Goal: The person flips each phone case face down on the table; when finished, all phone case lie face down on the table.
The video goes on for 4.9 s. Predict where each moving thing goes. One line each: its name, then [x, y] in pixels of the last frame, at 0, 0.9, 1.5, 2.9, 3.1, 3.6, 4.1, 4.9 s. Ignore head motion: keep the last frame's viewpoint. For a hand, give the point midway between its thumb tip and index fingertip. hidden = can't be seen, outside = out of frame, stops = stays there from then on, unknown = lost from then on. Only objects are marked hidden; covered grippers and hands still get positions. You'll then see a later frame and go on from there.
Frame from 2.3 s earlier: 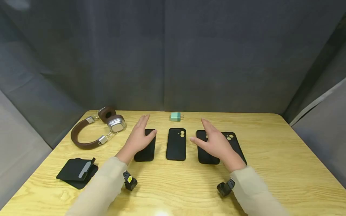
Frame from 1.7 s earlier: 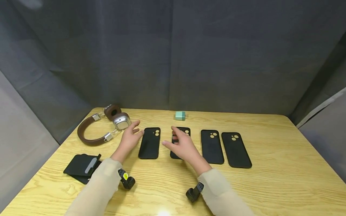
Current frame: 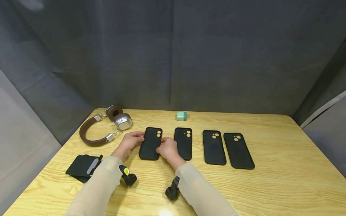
black phone case: [151, 143] [145, 138] [147, 139] [150, 140] [150, 140] [152, 138] [152, 134] [149, 135]
left hand: [150, 134] [146, 127] [152, 127] [157, 127] [158, 128] [157, 126] [153, 133] [148, 133]
right hand: [164, 143] [158, 143] [156, 145] [152, 141] [151, 142] [155, 141] [157, 138] [160, 140]

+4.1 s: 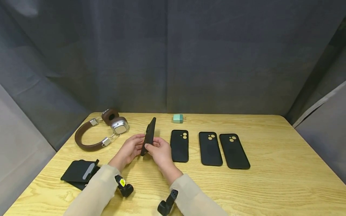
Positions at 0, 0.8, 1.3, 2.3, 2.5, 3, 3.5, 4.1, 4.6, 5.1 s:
black phone case: [149, 137] [146, 138] [147, 142] stops
left hand: [150, 136] [145, 136] [145, 140] [145, 143] [145, 143] [144, 140] [160, 135] [175, 140] stops
right hand: [153, 140] [157, 143] [156, 149] [156, 152] [156, 151] [158, 149] [175, 139] [190, 143] [191, 145] [193, 144]

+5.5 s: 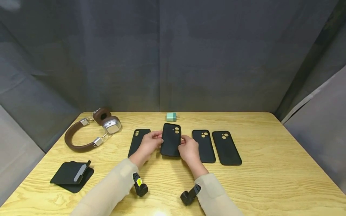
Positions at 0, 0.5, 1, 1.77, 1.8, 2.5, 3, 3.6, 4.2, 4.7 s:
black phone case: [171, 140] [165, 136] [162, 137] [161, 141] [162, 142] [161, 142] [162, 141] [163, 140] [166, 134] [167, 133]
left hand: [168, 135] [164, 129] [165, 127] [167, 130] [167, 130] [166, 130] [167, 131] [167, 131] [168, 137] [166, 136]
right hand: [186, 140] [179, 140] [172, 143] [168, 147] [168, 147] [169, 143] [165, 144] [170, 144] [173, 138] [176, 139]

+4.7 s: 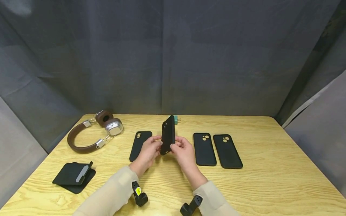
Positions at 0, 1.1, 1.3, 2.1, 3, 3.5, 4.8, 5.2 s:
black phone case: [168, 135] [169, 142] stops
left hand: [167, 138] [166, 144] [167, 145] [168, 147] [169, 139] [183, 139] [199, 147] [198, 146]
right hand: [177, 141] [181, 149] [180, 150] [181, 152] [185, 147] [203, 142] [214, 149] [215, 149]

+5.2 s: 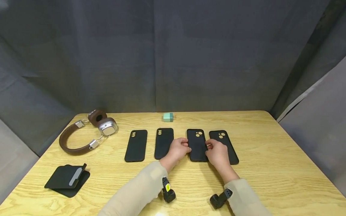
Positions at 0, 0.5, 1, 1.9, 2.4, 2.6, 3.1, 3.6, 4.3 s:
black phone case: [197, 145] [196, 140] [193, 137] [189, 140] [189, 140] [189, 141] [190, 141] stops
left hand: [194, 143] [193, 138] [191, 134] [193, 134] [193, 134] [194, 134] stops
right hand: [211, 146] [210, 143] [206, 142] [196, 147] [195, 149] [195, 149] [200, 145] [194, 145] [196, 145]

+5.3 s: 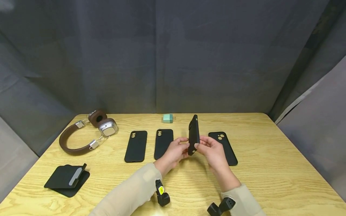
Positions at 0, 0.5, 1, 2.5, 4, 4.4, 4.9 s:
black phone case: [194, 135] [194, 134] [194, 136] [193, 145] stops
left hand: [194, 140] [192, 139] [191, 138] [191, 147] [204, 144] [216, 147] [221, 149]
right hand: [200, 140] [204, 140] [207, 144] [205, 154] [220, 143] [234, 143] [237, 150]

